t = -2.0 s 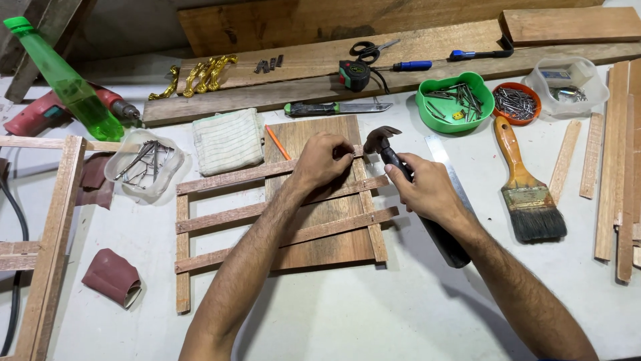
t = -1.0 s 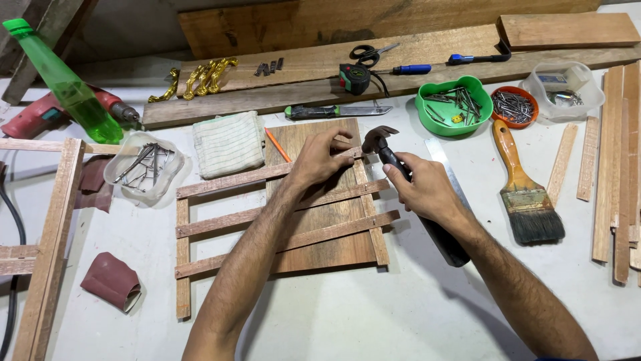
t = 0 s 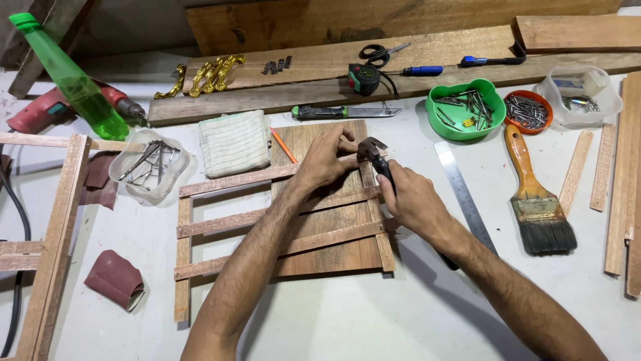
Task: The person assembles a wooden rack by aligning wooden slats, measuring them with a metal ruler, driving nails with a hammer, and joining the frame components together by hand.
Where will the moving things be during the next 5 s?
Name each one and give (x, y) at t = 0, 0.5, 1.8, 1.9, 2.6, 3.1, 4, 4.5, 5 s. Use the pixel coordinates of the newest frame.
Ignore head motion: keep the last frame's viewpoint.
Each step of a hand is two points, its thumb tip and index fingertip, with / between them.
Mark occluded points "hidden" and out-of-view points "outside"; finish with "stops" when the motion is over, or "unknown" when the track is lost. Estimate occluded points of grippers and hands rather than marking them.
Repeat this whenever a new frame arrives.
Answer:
claw hammer with black handle: (404, 197) (405, 193) (441, 213) (435, 213) stops
wooden frame with three slats: (280, 212) (281, 213) (289, 216) (287, 216) (288, 186) (294, 187) (261, 208) (90, 261) outside
left hand: (362, 164)/(353, 140) (360, 164)/(350, 143) (363, 193)/(355, 177) (360, 192)/(353, 177) (349, 245)/(372, 232) (308, 182)/(288, 167) (266, 188)/(241, 154) (94, 240)/(47, 215) outside
right hand: (382, 178)/(386, 169) (386, 172)/(388, 159) (422, 195)/(432, 189) (419, 199)/(428, 186) (388, 184)/(388, 169) (361, 217)/(352, 220) (320, 244)/(319, 249) (189, 242)/(192, 240) (55, 233)/outside

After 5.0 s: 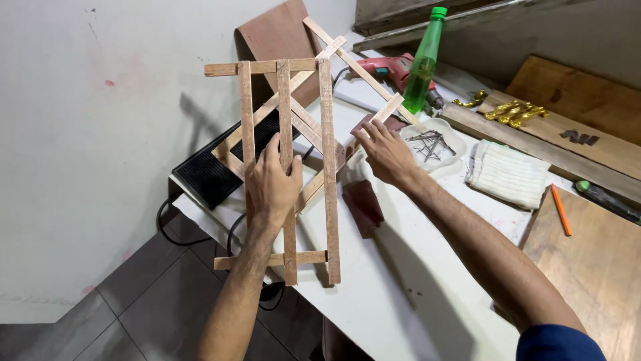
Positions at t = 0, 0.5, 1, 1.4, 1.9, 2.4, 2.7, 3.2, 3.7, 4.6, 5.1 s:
wooden frame with three slats: (286, 170) (273, 166) (314, 162) (435, 195) (481, 229) (511, 246) (564, 271) (568, 279) (572, 279) (571, 275) (560, 261)
wooden frame with wide middle crossbar: (309, 128) (299, 123) (375, 104) (557, 203) (584, 261) (557, 259) (578, 263) (578, 263) (578, 263) (556, 252) (552, 246)
left hand: (296, 160)/(276, 137) (281, 155)/(261, 134) (326, 149)/(302, 123) (458, 183)/(446, 146) (511, 218)/(499, 187) (544, 235)/(536, 202) (603, 260)/(586, 210) (602, 270)/(587, 225) (593, 254)/(585, 227) outside/(637, 258) (635, 283)/(631, 254)
right hand: (369, 158)/(357, 131) (346, 143)/(344, 138) (396, 158)/(403, 160) (494, 235)/(506, 257) (524, 257)/(533, 265) (614, 266)/(599, 270) outside (640, 285)/outside (629, 287)/outside outside outside

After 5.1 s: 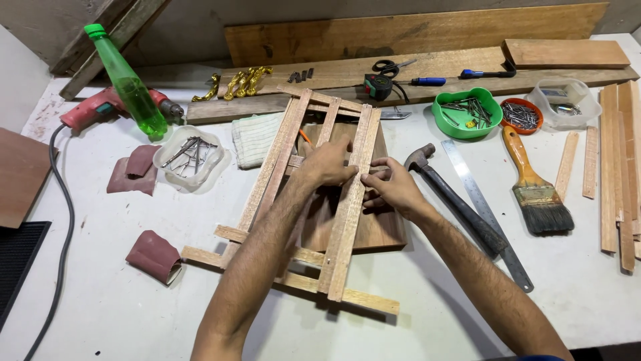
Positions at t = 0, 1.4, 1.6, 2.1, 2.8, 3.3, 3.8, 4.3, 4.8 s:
wooden frame with three slats: (312, 186) (273, 198) (273, 191) (274, 189) (272, 192) (271, 192) (271, 192) (266, 190) (247, 182)
wooden frame with wide middle crossbar: (316, 170) (282, 181) (277, 179) (274, 176) (274, 176) (275, 176) (272, 178) (276, 175) (255, 172)
left hand: (357, 169)/(348, 147) (326, 208)/(320, 188) (326, 206)/(319, 187) (329, 205)/(320, 188) (329, 205)/(319, 192) (330, 208)/(318, 195) (328, 209)/(316, 195) (324, 209)/(312, 197) (304, 192)/(288, 172)
right hand: (364, 175)/(371, 165) (310, 159)/(291, 151) (308, 150)/(294, 143) (310, 158)/(292, 146) (305, 158)/(288, 144) (303, 160)/(288, 146) (303, 157)/(288, 143) (313, 157)/(303, 146) (325, 165)/(318, 152)

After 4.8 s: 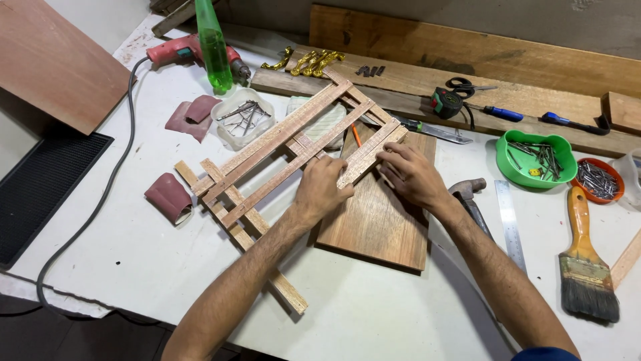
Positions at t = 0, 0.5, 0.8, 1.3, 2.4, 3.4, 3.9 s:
wooden frame with three slats: (299, 162) (301, 167) (301, 169) (303, 167) (305, 173) (304, 172) (333, 148)
wooden frame with wide middle crossbar: (311, 155) (311, 159) (313, 158) (313, 160) (325, 172) stops
left hand: (352, 190)/(343, 166) (343, 194)/(342, 178) (346, 196)/(342, 182) (349, 193)/(342, 175) (335, 152)/(328, 137) (362, 118)/(357, 106) (368, 66)/(367, 59)
right hand: (382, 171)/(378, 157) (373, 178)/(370, 161) (372, 178)/(370, 160) (376, 171)/(372, 157) (386, 121)/(391, 116) (387, 106)/(393, 96) (380, 65)/(376, 51)

